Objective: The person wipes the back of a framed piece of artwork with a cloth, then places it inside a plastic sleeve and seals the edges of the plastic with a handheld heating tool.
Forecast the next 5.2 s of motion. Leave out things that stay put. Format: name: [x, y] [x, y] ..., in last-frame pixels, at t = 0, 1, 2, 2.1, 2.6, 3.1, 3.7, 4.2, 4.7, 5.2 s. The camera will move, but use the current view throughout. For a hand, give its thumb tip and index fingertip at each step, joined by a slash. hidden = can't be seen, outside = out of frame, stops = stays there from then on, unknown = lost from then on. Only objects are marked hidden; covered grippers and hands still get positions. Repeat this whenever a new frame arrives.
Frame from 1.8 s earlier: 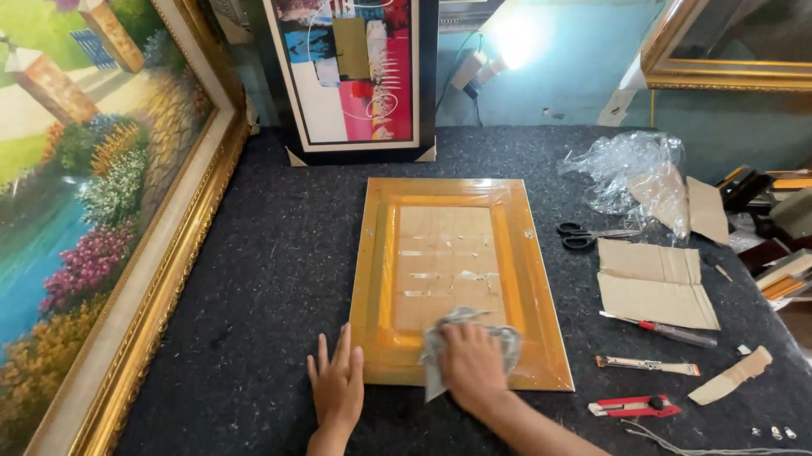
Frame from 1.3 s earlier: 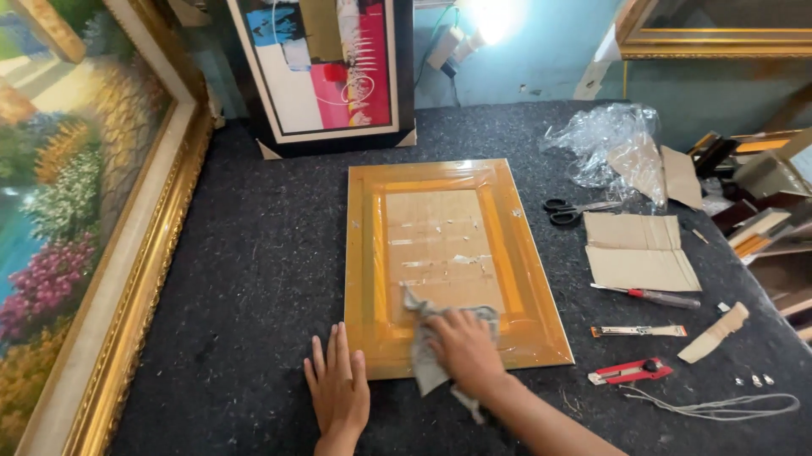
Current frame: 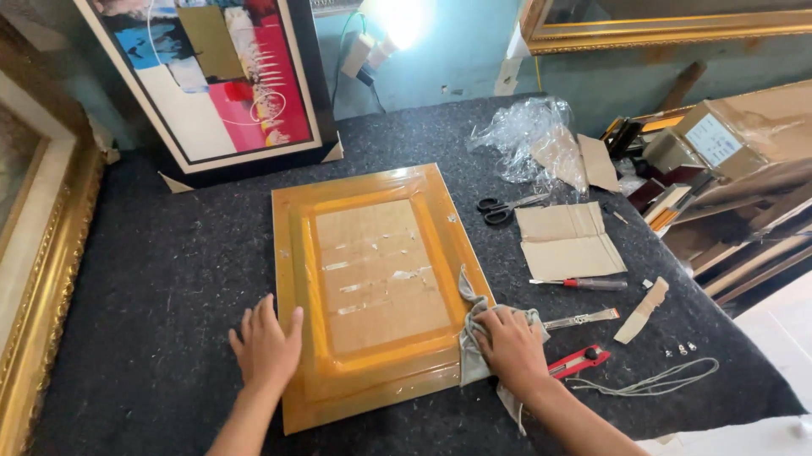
gray cloth: [497, 342] [432, 179] [476, 279] [463, 248] [390, 182] [294, 207] [321, 296] [294, 269] [276, 214] [315, 318]
left hand: [298, 309]/[270, 297] [307, 289]/[278, 272] [308, 284]/[278, 268] [308, 285]/[280, 269] [306, 286]/[280, 267] [300, 276]/[278, 264] [316, 318]/[265, 273] [321, 352]/[261, 304] stops
right hand: [475, 331]/[478, 325] [419, 158]/[426, 160] [457, 255]/[463, 260] [445, 226]/[454, 228] [377, 165]/[382, 171] [269, 200]/[274, 200] [284, 309]/[292, 308] [268, 268]/[272, 263] [258, 204]/[266, 203] [269, 333]/[279, 331]

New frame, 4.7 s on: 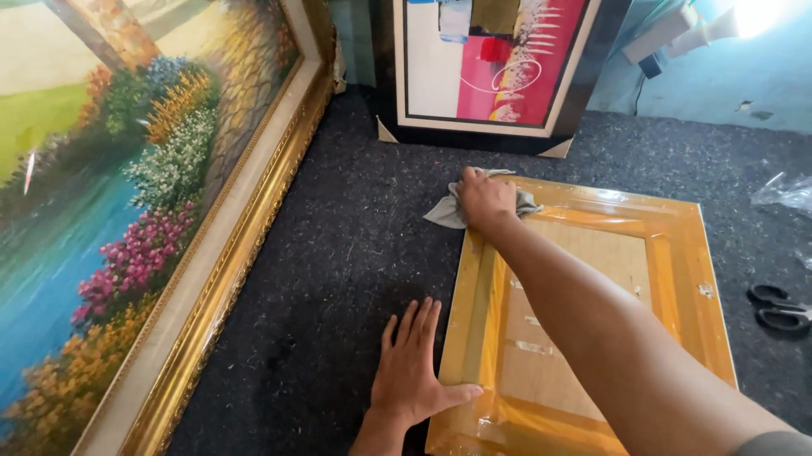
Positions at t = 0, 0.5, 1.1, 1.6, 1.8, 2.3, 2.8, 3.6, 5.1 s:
black-framed blue and orange abstract artwork with taped wooden back: [577, 317] [577, 317] [577, 317] [577, 317] [577, 317] [577, 317] [577, 317] [577, 317] [742, 162]
gray cloth: [476, 203] [486, 345] [483, 212] [476, 300] [466, 395] outside outside outside outside
left hand: [480, 388]/[437, 302] [475, 387]/[435, 307] [480, 389]/[434, 303] [443, 352]/[416, 298] [415, 329]/[414, 299] [478, 381]/[448, 328] [469, 366]/[449, 327] [461, 362]/[441, 330] [519, 148]/[510, 128]
right hand: [463, 186]/[468, 185] [434, 339]/[443, 339] [467, 189]/[475, 187] [439, 287]/[451, 292] [420, 396]/[423, 388] outside/[726, 449] [493, 434]/[502, 408] outside outside

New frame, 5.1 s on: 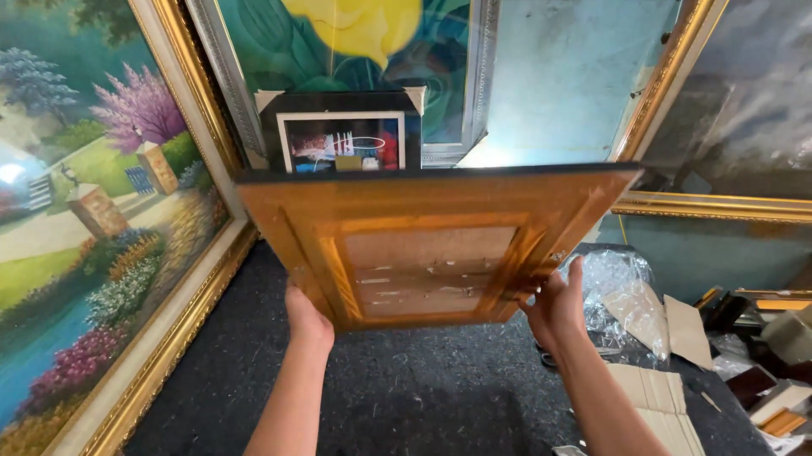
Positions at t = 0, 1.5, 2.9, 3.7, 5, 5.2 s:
black-framed blue and orange abstract artwork with taped wooden back: [425, 263] [417, 382] [408, 386] [424, 377] [417, 379] [417, 379]
clear plastic sheet: [609, 294] [609, 294] [609, 294] [609, 294] [466, 375] [418, 345]
left hand: [289, 264]/[306, 257] [307, 378]/[297, 376] [300, 427]/[291, 407] [527, 420]/[516, 415] [486, 346]/[482, 327] [423, 302]/[434, 288]
right hand: [579, 253]/[532, 250] outside outside [644, 377]/[616, 375] [567, 391]/[604, 375] [530, 373]/[524, 365]

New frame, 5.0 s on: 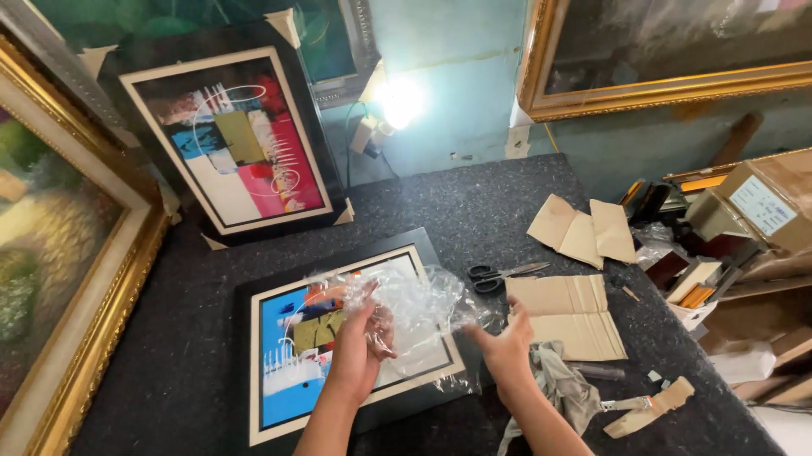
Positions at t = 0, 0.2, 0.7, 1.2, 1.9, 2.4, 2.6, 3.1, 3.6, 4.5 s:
clear plastic sheet: [406, 317] [347, 302] [310, 373] [289, 384] [329, 389] [334, 372] [359, 382] [336, 366] [337, 342] [337, 305]
left hand: [373, 301]/[375, 280] [276, 276]/[300, 254] [215, 387]/[239, 374] [138, 417]/[150, 387] [195, 403]/[216, 418] [173, 403]/[182, 396] [213, 396]/[199, 399] [225, 347]/[224, 357] [231, 304]/[231, 293] [270, 284]/[233, 260]
right hand: [467, 325]/[508, 299] [429, 316]/[427, 307] [381, 405]/[389, 384] [347, 285]/[343, 289] [392, 318]/[433, 275] [470, 305]/[482, 305] [479, 318]/[515, 292] [333, 331]/[316, 316] [374, 264]/[384, 283] [410, 224]/[425, 229]

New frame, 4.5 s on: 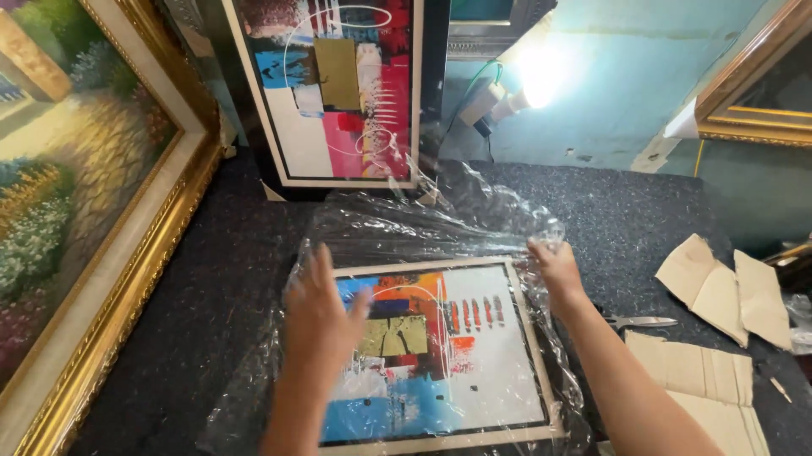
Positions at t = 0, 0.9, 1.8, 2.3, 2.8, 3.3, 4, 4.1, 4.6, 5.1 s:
clear plastic sheet: [419, 317] [423, 352] [417, 379] [415, 384] [414, 367] [420, 362] [421, 339] [422, 338] [421, 350] [416, 370]
left hand: [365, 292]/[321, 249] [307, 379]/[283, 341] [321, 442]/[292, 400] [319, 431]/[287, 388] [321, 425]/[290, 387] [327, 318]/[309, 285] [346, 280]/[306, 251] [338, 274]/[306, 254] [289, 419]/[267, 382] outside
right hand: [529, 239]/[540, 247] [624, 384]/[674, 347] [531, 425]/[537, 378] [543, 419]/[555, 371] [590, 387]/[606, 371] [506, 306]/[517, 281] [495, 261]/[521, 238] [498, 263]/[521, 239] [553, 372]/[568, 336] [556, 450]/[564, 404]

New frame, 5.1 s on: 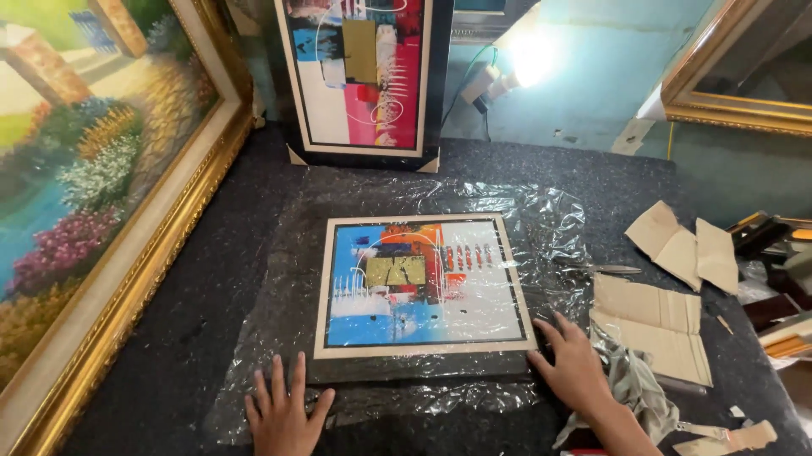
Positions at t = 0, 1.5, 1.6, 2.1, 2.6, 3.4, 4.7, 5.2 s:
black-framed blue and orange abstract artwork with taped wooden back: [420, 281] [379, 309] [396, 310] [441, 282] [410, 295] [383, 366] [389, 349] [402, 282]
clear plastic sheet: [416, 289] [369, 321] [383, 321] [434, 289] [403, 303] [383, 398] [384, 369] [396, 297]
left hand: [336, 390]/[303, 355] [380, 403]/[373, 398] [380, 406]/[380, 394] [351, 316]/[361, 326] [300, 379]/[316, 394] outside outside/[283, 434] [322, 404]/[311, 338]
right hand: [528, 352]/[537, 320] [529, 290]/[525, 294] [545, 282]/[507, 296] [552, 366]/[530, 359] [504, 413]/[495, 411] outside outside [468, 412]/[473, 366]

